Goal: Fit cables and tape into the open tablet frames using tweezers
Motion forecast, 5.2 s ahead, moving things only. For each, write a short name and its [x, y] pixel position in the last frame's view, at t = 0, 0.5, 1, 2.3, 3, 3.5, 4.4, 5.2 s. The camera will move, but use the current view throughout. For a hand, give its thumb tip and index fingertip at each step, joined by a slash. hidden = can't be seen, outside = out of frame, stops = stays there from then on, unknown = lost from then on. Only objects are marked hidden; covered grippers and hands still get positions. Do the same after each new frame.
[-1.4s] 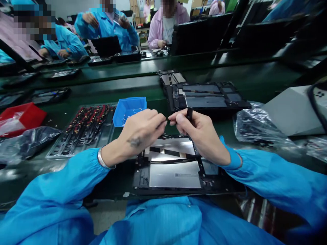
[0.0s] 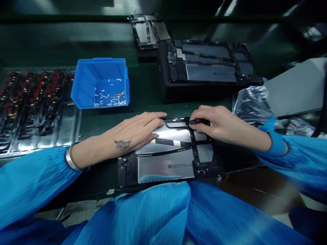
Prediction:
open black tablet with silver battery: [169, 154] [169, 154] [169, 154] [169, 154] [169, 154] [169, 154] hidden [209, 123]
black tweezers: [199, 122] [198, 121] [200, 119] [198, 121] [198, 122] [199, 216] hidden [281, 149]
left hand: [158, 135]/[162, 126] [153, 132]/[161, 129] [154, 134]/[167, 124] [153, 132]/[167, 126] [154, 131]/[169, 126] [172, 119]/[173, 118] [218, 108]/[197, 114] [176, 98]/[157, 124]
right hand: [191, 124]/[191, 128] [190, 124]/[190, 127] [190, 122]/[191, 125] [192, 123]/[193, 126] [192, 123]/[192, 127] [245, 219]/[174, 198] unknown

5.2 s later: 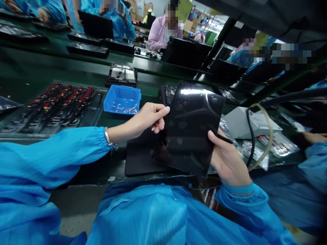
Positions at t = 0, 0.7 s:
open black tablet with silver battery: [190, 129] [170, 146]
black tweezers: [223, 138] [225, 152]
left hand: [172, 108]/[162, 119] [162, 122]/[163, 113]
right hand: [209, 130]/[205, 118] [191, 165]/[191, 154]

